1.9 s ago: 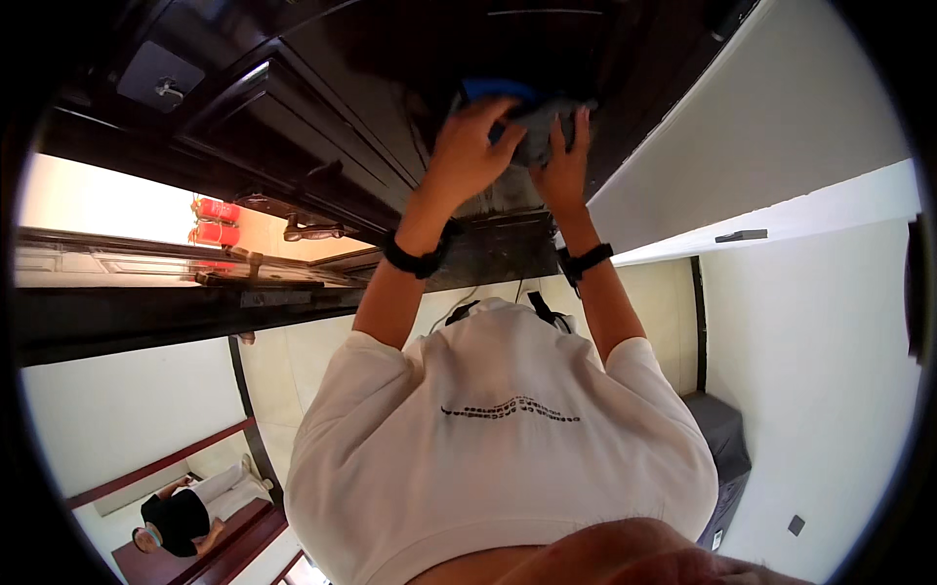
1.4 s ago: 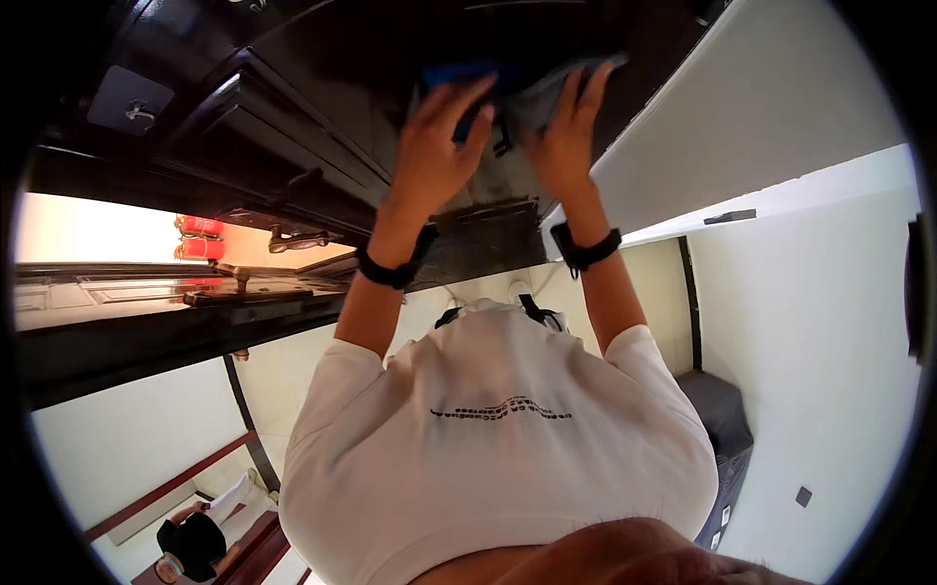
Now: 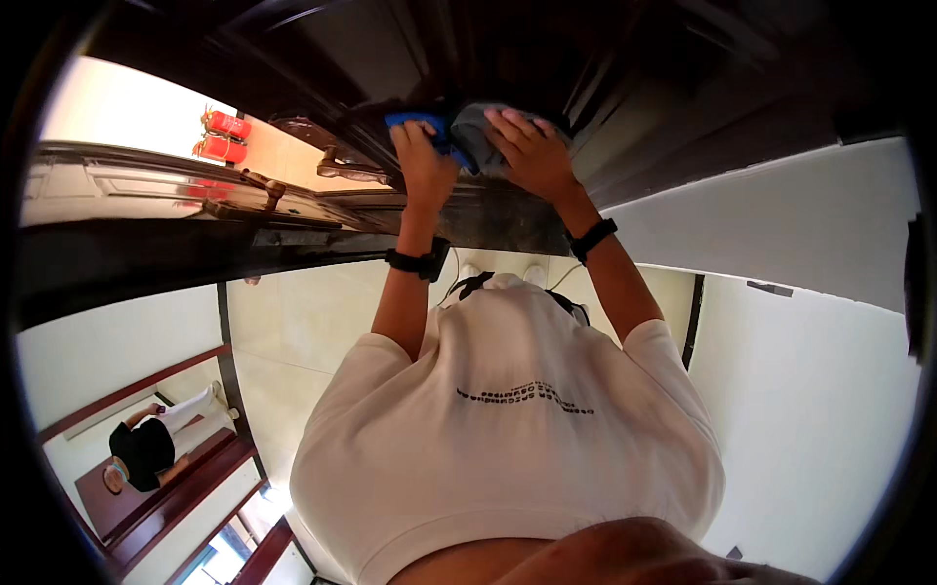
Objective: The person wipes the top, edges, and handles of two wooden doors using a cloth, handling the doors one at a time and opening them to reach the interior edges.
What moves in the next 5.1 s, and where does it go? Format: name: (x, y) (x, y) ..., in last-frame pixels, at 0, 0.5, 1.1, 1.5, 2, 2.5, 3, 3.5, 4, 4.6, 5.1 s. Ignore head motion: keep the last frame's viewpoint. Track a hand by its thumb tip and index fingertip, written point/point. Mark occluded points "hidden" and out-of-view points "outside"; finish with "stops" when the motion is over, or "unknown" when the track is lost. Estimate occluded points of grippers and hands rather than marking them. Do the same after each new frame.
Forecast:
blue and gray cleaning cloth: (474, 137) (461, 108) (354, 74) (387, 139) (411, 38) (485, 122) (485, 151) (419, 153) (446, 161) (570, 149) (623, 166)
left hand: (445, 145)/(431, 125) (441, 136)/(411, 112) (382, 141)/(354, 109) (392, 161)/(389, 144) (292, 62)/(258, 4) (471, 142)/(476, 110) (471, 157)/(473, 146) (409, 157)/(398, 145) (455, 169)/(447, 151) (554, 165)/(558, 134) (589, 157)/(575, 173)
right hand: (503, 151)/(489, 127) (478, 128)/(464, 98) (375, 88)/(341, 55) (402, 145)/(393, 140) (475, 12)/outside (527, 159)/(524, 132) (507, 188)/(518, 156) (439, 175)/(442, 138) (472, 183)/(467, 159) (558, 166)/(565, 142) (618, 167)/(632, 158)

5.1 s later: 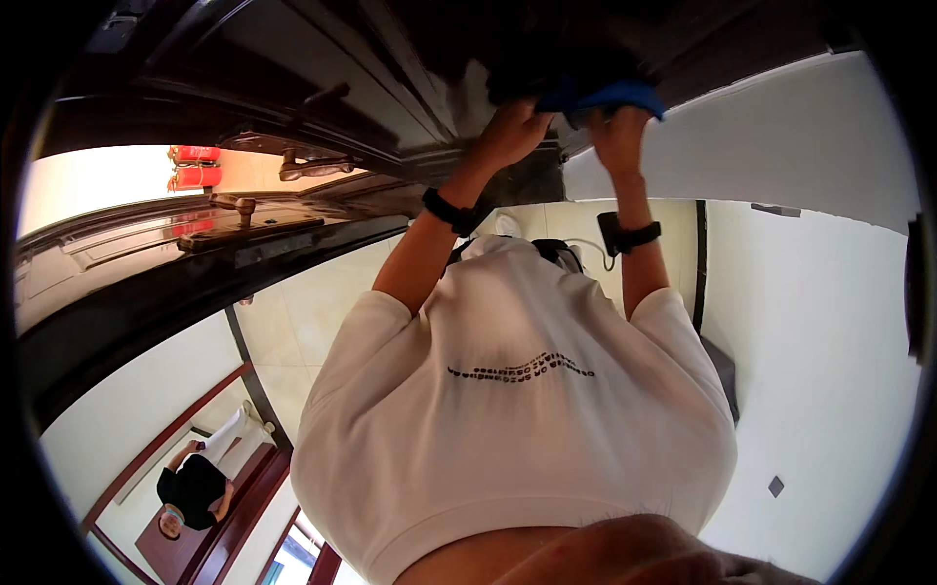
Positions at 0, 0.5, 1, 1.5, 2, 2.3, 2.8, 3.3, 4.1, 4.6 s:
blue and gray cleaning cloth: (597, 101) (557, 113) (473, 122) (339, 238) (271, 248) (288, 254) (273, 258) (244, 244) (271, 247) (262, 249)
dark wooden door with copper handle: (198, 260) (198, 260) (198, 260) (198, 260) (228, 253) (226, 236) (217, 216) (210, 218) (203, 240) (200, 239)
left hand: (557, 98)/(546, 118) (528, 124)/(520, 127) (446, 142)/(441, 140) (344, 290)/(329, 268) (265, 286)/(226, 279) (269, 277)/(240, 261) (261, 269)/(249, 246) (265, 241)/(257, 233) (270, 242)/(260, 230) (275, 243)/(266, 228)
right hand: (593, 103)/(606, 91) (573, 118)/(582, 109) (511, 127)/(513, 114) (368, 235)/(351, 213) (267, 261)/(260, 241) (295, 248)/(287, 242) (273, 259)/(262, 254) (236, 249)/(248, 248) (269, 241)/(269, 232) (255, 237)/(253, 233)

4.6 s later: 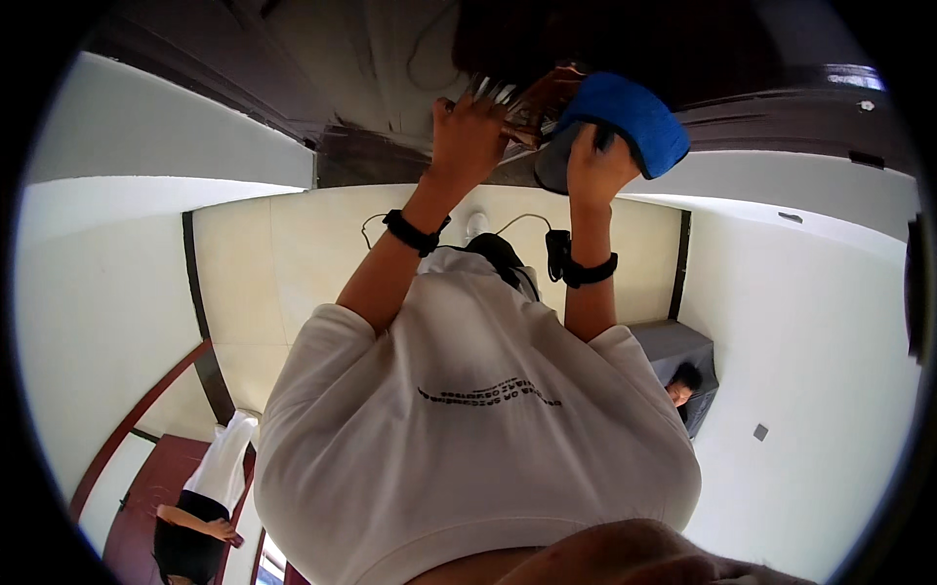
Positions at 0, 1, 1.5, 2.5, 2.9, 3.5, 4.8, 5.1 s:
blue and gray cleaning cloth: (615, 129) (530, 141) (523, 135) (492, 75) (472, 86) (377, 43) (230, 73) (297, 95)
dark wooden door with copper handle: (403, 73) (399, 82) (292, 8) stops
left hand: (499, 134)/(500, 111) (488, 114)/(501, 95) (445, 121)/(424, 90) (473, 89)/(499, 57) (462, 53)/(462, 46) (349, 42)/(351, 5) (252, 86)/(236, 74) (301, 99)/(294, 95)
right hand: (597, 112)/(605, 107) (536, 134)/(542, 137) (519, 133)/(526, 136) (525, 92)/(525, 71) (519, 85)/(516, 71) (512, 88)/(528, 68) (233, 83)/(227, 67) (283, 95)/(276, 81)

